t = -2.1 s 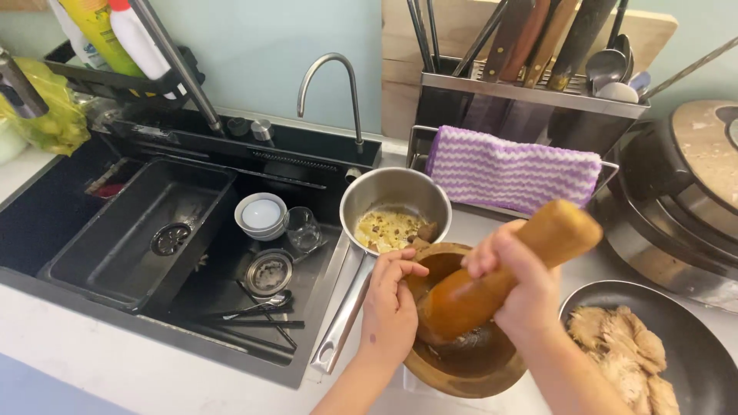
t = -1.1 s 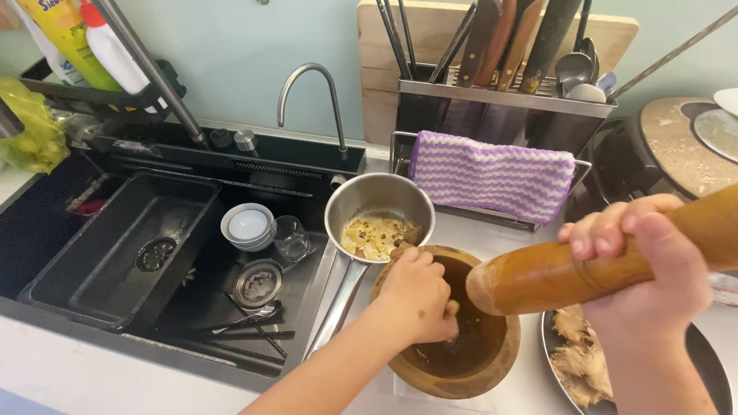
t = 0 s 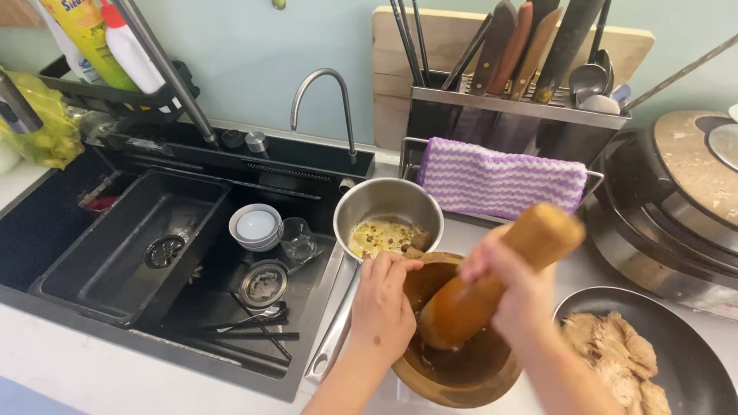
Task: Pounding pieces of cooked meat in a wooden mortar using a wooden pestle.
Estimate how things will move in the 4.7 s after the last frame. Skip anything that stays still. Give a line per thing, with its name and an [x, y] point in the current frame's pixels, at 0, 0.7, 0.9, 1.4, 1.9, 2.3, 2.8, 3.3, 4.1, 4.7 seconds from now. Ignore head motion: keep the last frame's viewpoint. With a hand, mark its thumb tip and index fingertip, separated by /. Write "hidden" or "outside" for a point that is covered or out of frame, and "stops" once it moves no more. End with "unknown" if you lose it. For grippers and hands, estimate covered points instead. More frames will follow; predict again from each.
wooden pestle: [498, 278] [585, 245] [488, 279] [520, 268] [549, 239] [527, 261] [565, 243] [556, 215] [508, 230] [542, 216]
left hand: [397, 295]/[417, 266] [391, 289]/[402, 262] [393, 287]/[395, 257] [393, 290]/[398, 257] [393, 290]/[398, 258] [395, 290]/[399, 259] [392, 290]/[398, 259] [393, 290]/[398, 258] [394, 291]/[398, 266] [395, 291]/[399, 265]
right hand: [492, 252]/[496, 252] [674, 204]/[637, 233] [515, 237]/[510, 247] [538, 225]/[537, 234] [568, 213]/[560, 223] [535, 224]/[532, 230] [581, 209]/[571, 226] [525, 192]/[530, 196] [472, 210]/[478, 209] [512, 203]/[516, 205]

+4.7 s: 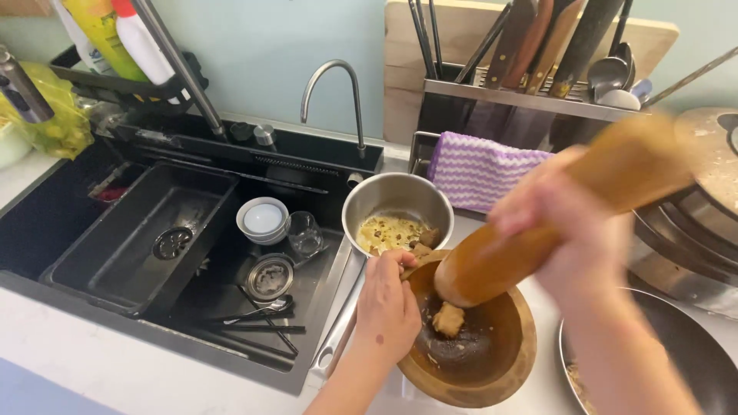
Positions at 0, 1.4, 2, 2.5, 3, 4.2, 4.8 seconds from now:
wooden pestle: [559, 213] [518, 269] [545, 254] [607, 260] [674, 276] [628, 250] [555, 274]
chunk of cooked meat: [449, 319] [449, 319] [449, 319] [449, 319] [480, 340] [453, 337] [453, 337]
left hand: [403, 286]/[407, 261] [401, 297]/[408, 267] [402, 294]/[410, 267] [435, 311]/[441, 295] [463, 336]/[450, 333] [415, 292]/[431, 260] [414, 292]/[429, 259]
right hand: [529, 199]/[531, 201] [550, 217]/[540, 232] [547, 225]/[547, 228] [601, 227]/[598, 233] [706, 240]/[690, 265] [599, 236]/[591, 241] [549, 247]/[555, 247]

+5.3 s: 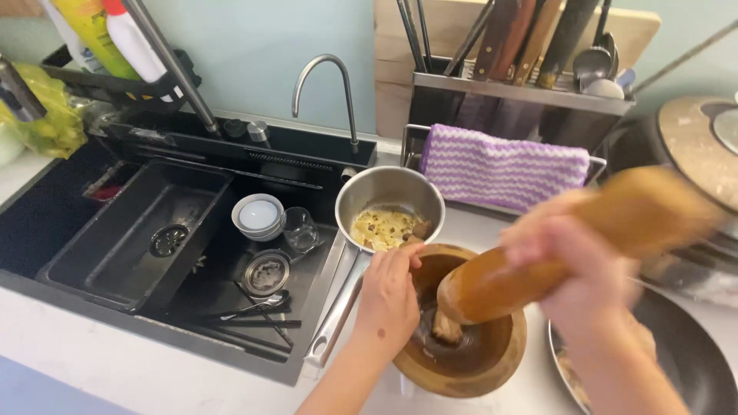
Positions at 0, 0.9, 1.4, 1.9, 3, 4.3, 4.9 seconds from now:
wooden pestle: [571, 249] [582, 251] [584, 245] [599, 250] [628, 252] [572, 210] [481, 259]
chunk of cooked meat: [446, 327] [446, 327] [446, 327] [446, 327] [454, 309] [436, 307] [436, 307]
left hand: [406, 281]/[420, 249] [397, 281]/[410, 241] [395, 279]/[411, 240] [397, 278]/[412, 242] [449, 316]/[440, 313] [393, 289]/[398, 266] [393, 290]/[400, 265]
right hand: [563, 231]/[556, 234] [588, 236]/[574, 247] [661, 219]/[627, 239] [689, 235]/[643, 248] [678, 226]/[658, 245] [606, 170]/[581, 193] [507, 215]/[508, 219]

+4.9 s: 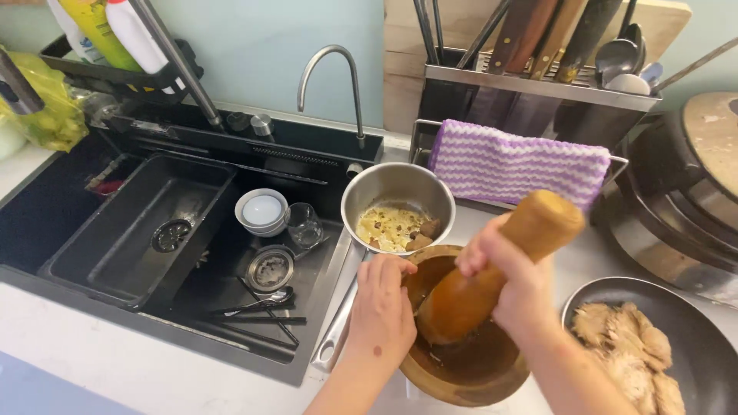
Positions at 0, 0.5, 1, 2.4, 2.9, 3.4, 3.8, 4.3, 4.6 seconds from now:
wooden pestle: [498, 269] [511, 263] [545, 248] [533, 201] [587, 169] [586, 176] [591, 168] [580, 187] [551, 202]
left hand: [401, 296]/[408, 270] [402, 294]/[410, 270] [407, 278]/[422, 260] [406, 277]/[408, 259] stops
right hand: [528, 222]/[528, 227] [498, 234]/[501, 231] [528, 218]/[529, 219] [517, 164]/[514, 168] [559, 141]/[554, 153] [545, 157]/[542, 169] [572, 136]/[567, 152] [549, 162]/[550, 165] [533, 174]/[532, 181]

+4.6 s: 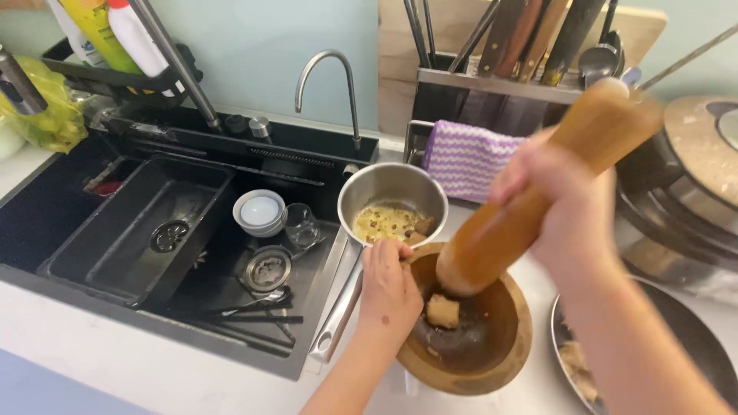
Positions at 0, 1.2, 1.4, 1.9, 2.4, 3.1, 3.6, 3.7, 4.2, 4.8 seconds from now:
wooden pestle: [540, 191] [491, 252] [591, 185] [610, 206] [634, 228] [652, 204] [603, 180] [580, 189] [494, 257] [532, 223]
chunk of cooked meat: [443, 310] [443, 310] [443, 310] [450, 319] [465, 320] [451, 313] stops
left hand: [404, 273]/[407, 254] [404, 271]/[408, 257] [405, 268]/[408, 255] [430, 304]/[438, 292] [452, 323]/[440, 318] [439, 287]/[444, 277] [409, 275]/[428, 251] [408, 276]/[429, 252] [410, 274]/[426, 257] [407, 274]/[423, 257]
right hand: [522, 165]/[522, 173] [468, 224]/[472, 225] [585, 147]/[579, 156] [607, 175]/[602, 186] [624, 195]/[623, 211] [654, 161]/[655, 182] [581, 150]/[577, 163] [545, 180]/[547, 181] [491, 220]/[502, 217] [527, 190]/[530, 193]

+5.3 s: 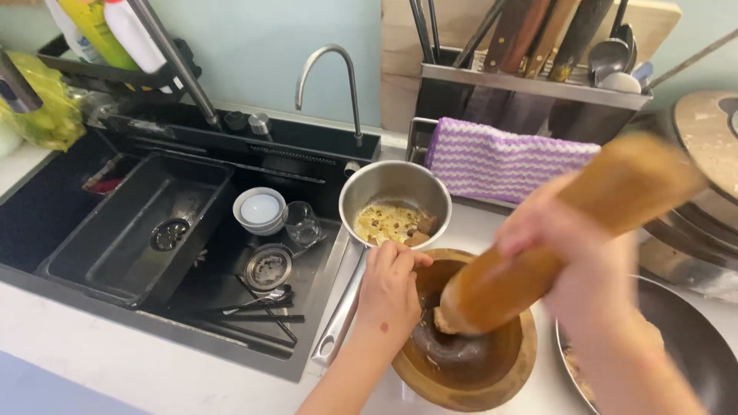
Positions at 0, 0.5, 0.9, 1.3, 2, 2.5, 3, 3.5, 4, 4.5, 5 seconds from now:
wooden pestle: [563, 236] [605, 227] [603, 220] [601, 237] [643, 251] [662, 229] [645, 227] [526, 262] [506, 269] [519, 262] [562, 246]
chunk of cooked meat: [444, 320] [444, 320] [444, 320] [461, 322] [471, 336] [459, 333] stops
left hand: [409, 279]/[424, 265] [410, 279]/[425, 269] [408, 279]/[422, 271] [453, 320]/[447, 305] [460, 331]/[451, 328] [432, 285]/[443, 271] [417, 279]/[435, 262] stops
right hand: [533, 224]/[534, 221] [578, 201]/[572, 206] [569, 206]/[568, 210] [579, 215]/[581, 215] [642, 214]/[639, 222] [670, 187]/[655, 208] [655, 174]/[641, 186] [534, 205]/[537, 217] [491, 234]/[498, 233] [512, 224]/[514, 228] [549, 215]/[547, 220]

